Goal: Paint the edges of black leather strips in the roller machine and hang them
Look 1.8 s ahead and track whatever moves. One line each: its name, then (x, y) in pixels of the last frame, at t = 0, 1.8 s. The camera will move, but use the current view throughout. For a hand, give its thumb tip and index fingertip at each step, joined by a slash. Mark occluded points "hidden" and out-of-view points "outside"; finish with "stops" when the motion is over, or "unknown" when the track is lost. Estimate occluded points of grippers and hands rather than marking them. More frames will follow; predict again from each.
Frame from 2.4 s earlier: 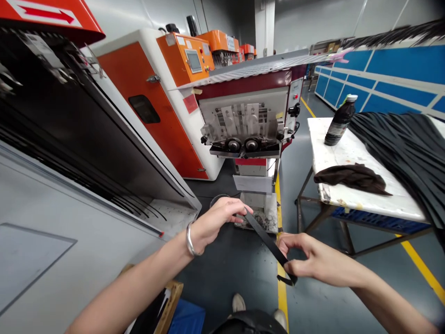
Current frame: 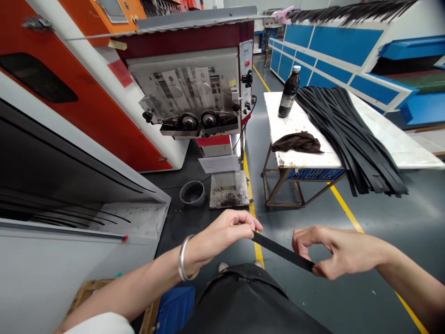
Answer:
black leather strip: (282, 251) (277, 193)
left hand: (255, 236)/(254, 237) (279, 187)/(283, 179)
right hand: (321, 272)/(315, 268) (296, 222)/(286, 202)

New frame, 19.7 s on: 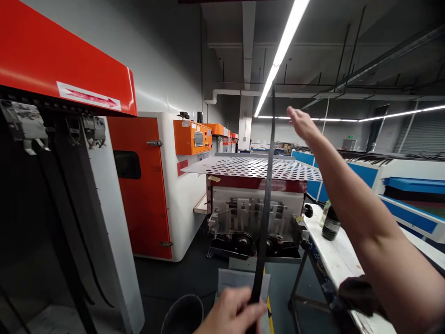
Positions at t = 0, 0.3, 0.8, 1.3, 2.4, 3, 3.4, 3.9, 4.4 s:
black leather strip: hidden (253, 225) (256, 216) (269, 148) (257, 164) (262, 183) (260, 195) (261, 196) (253, 235)
right hand: (299, 107)/(290, 121) (265, 216)/(260, 226) (254, 237)/(260, 242) (262, 172)/(266, 175) (253, 187)/(259, 190) (265, 206)/(272, 208) (262, 282)/(263, 279) (256, 287)/(256, 286) outside

